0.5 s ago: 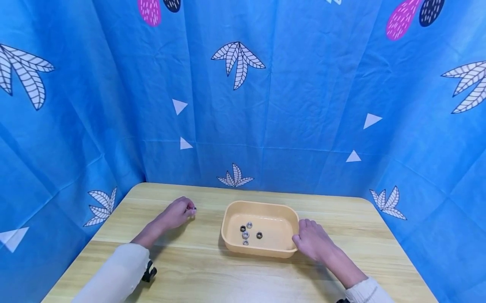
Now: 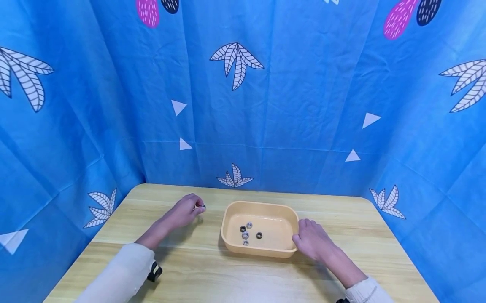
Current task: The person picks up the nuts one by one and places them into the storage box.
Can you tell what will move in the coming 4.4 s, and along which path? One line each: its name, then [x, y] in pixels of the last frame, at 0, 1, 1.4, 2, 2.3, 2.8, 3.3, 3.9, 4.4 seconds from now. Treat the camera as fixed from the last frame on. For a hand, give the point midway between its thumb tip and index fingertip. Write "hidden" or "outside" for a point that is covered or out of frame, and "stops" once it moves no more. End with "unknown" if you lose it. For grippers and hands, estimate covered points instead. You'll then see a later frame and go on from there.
small metal hex nut: [204, 206] [226, 207] [236, 210] [250, 219] [253, 223] hidden hidden hidden [255, 231]
left hand: [200, 209] [222, 209] [235, 213] [248, 221] [250, 227] [251, 234] [252, 236] [252, 235] [252, 228]

